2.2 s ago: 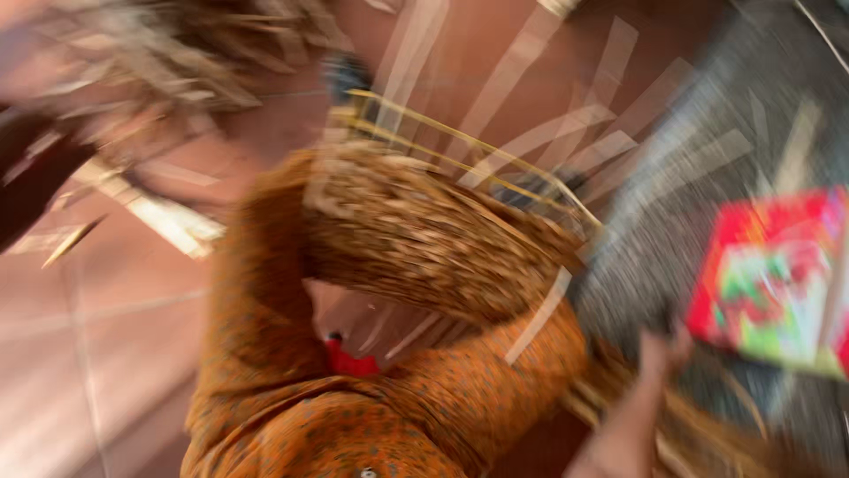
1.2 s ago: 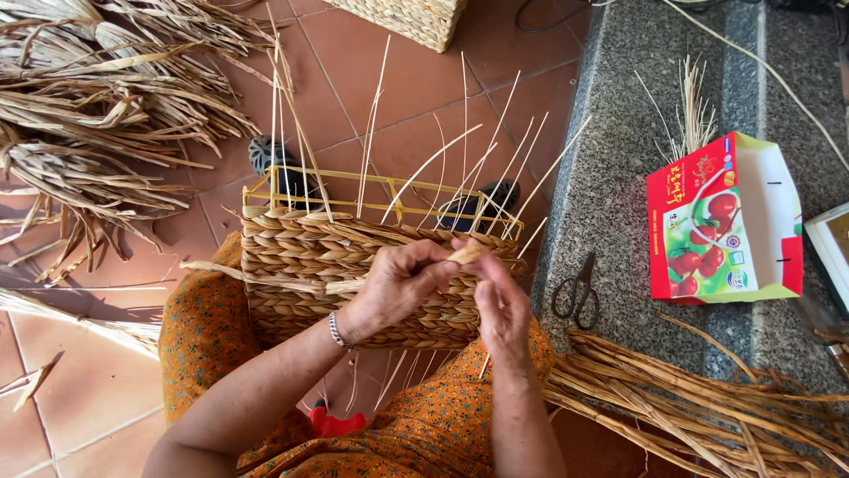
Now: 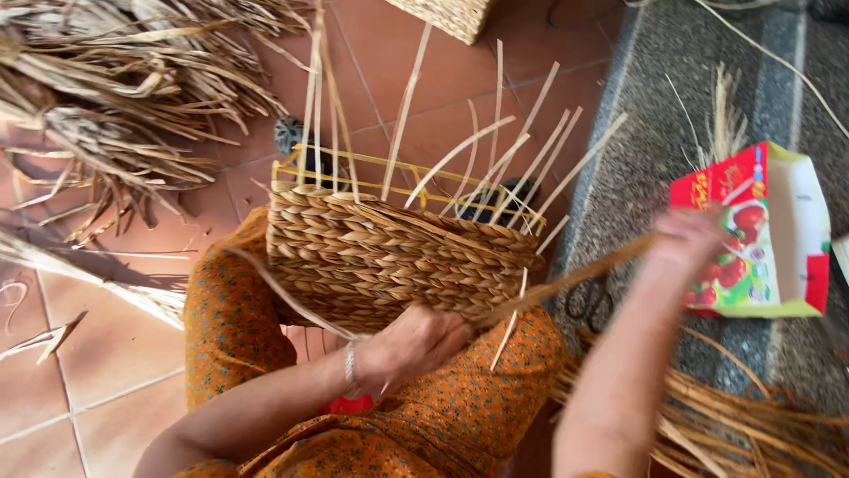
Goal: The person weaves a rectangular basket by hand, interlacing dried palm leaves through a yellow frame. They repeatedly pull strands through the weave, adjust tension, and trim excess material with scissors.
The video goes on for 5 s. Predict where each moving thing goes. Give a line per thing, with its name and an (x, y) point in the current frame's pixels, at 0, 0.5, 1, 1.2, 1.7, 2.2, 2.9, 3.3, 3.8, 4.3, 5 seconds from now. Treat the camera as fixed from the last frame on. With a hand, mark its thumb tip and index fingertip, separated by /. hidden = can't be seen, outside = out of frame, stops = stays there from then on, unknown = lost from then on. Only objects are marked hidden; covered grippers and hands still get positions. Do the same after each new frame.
long dried leaf strand: (550, 288) (597, 342) (457, 231) (432, 228) (483, 258) (503, 265) (498, 270) (524, 281) (513, 264) (466, 280) (467, 282)
left hand: (468, 333)/(449, 346) (425, 382)/(403, 378) (360, 204)/(352, 179) (367, 207)/(366, 196) (361, 245)/(357, 236) (374, 205)/(371, 170) (382, 228)/(387, 213) (388, 242)/(403, 210) (405, 227)/(392, 219) (386, 214)/(383, 206) (394, 210)/(388, 163)

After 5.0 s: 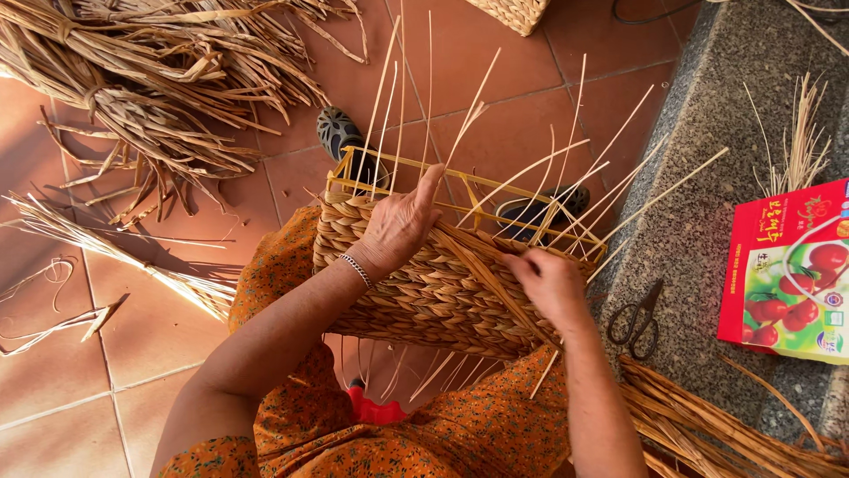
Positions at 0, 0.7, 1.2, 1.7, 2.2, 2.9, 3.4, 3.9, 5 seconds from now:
long dried leaf strand: (504, 295) (485, 268) (596, 279) (476, 344) (491, 317) (602, 268) (576, 269) (587, 277) (595, 283)
left hand: (435, 215)/(434, 167) (448, 217)/(438, 222) (430, 238)/(458, 216) (429, 228)/(458, 215) (433, 223)/(460, 210) (456, 260)/(467, 221) (439, 242)/(443, 226) (455, 212)/(445, 203) (453, 205)/(444, 197)
right hand: (507, 263)/(520, 275) (485, 291)/(502, 274) (507, 242)/(515, 235) (460, 279)/(463, 275) (478, 259)/(487, 248) (490, 239)/(489, 227) (474, 233)/(489, 221) (481, 240)/(496, 250) (510, 256)/(508, 249)

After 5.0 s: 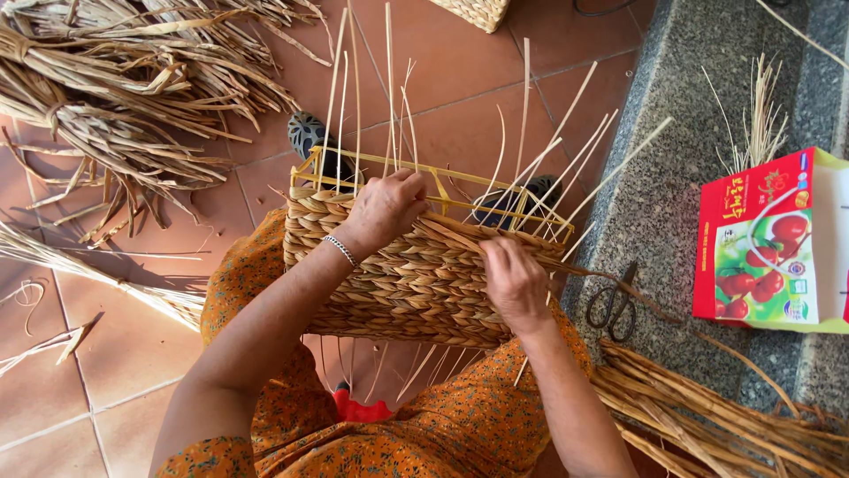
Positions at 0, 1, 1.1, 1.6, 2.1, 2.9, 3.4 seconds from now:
long dried leaf strand: (570, 270) (542, 251) (538, 225) (494, 104) (464, 157) (443, 174) (502, 174)
left hand: (426, 202)/(417, 195) (436, 244)/(449, 212) (446, 236)/(446, 225) (437, 206)/(430, 209) (438, 216)/(431, 206) (423, 235)/(424, 206) (430, 243)/(426, 245)
right hand: (488, 250)/(485, 243) (599, 269)/(598, 258) (606, 224)/(602, 222) (455, 205)/(458, 207) (446, 204)/(456, 199) (451, 214)/(453, 209) (441, 226)/(427, 218)

